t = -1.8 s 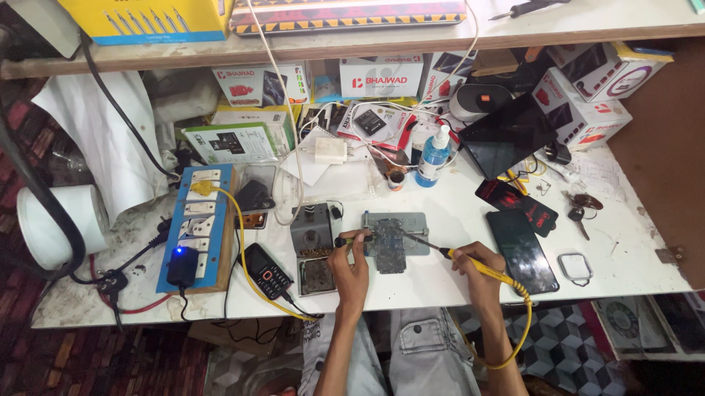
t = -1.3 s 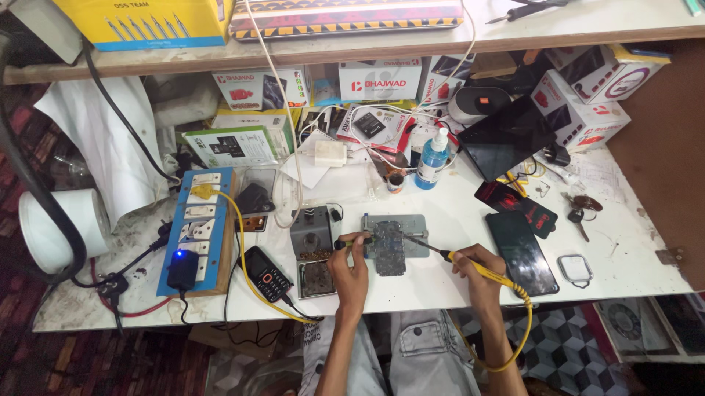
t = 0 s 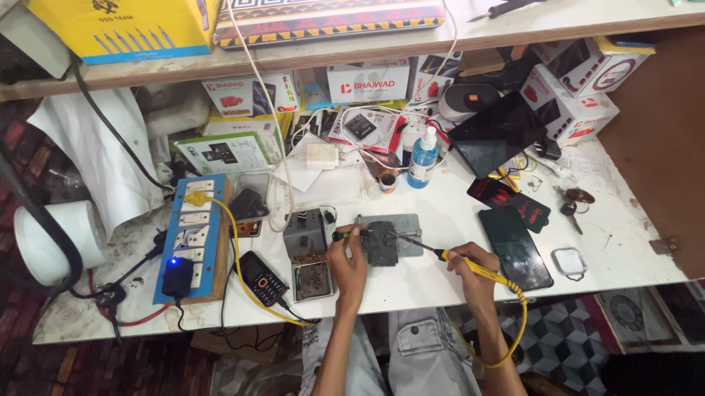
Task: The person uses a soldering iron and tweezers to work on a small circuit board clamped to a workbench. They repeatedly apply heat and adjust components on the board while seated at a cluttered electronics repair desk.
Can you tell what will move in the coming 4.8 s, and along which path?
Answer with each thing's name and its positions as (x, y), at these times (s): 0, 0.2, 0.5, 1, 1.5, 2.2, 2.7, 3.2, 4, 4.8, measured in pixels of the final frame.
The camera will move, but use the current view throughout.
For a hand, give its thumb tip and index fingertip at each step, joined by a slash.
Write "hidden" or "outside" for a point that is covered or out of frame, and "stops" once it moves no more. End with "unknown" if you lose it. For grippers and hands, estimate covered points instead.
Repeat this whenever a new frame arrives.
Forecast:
left hand: (356, 229)/(361, 226) (355, 234)/(362, 231) (358, 233)/(364, 232) (366, 236)/(373, 238) stops

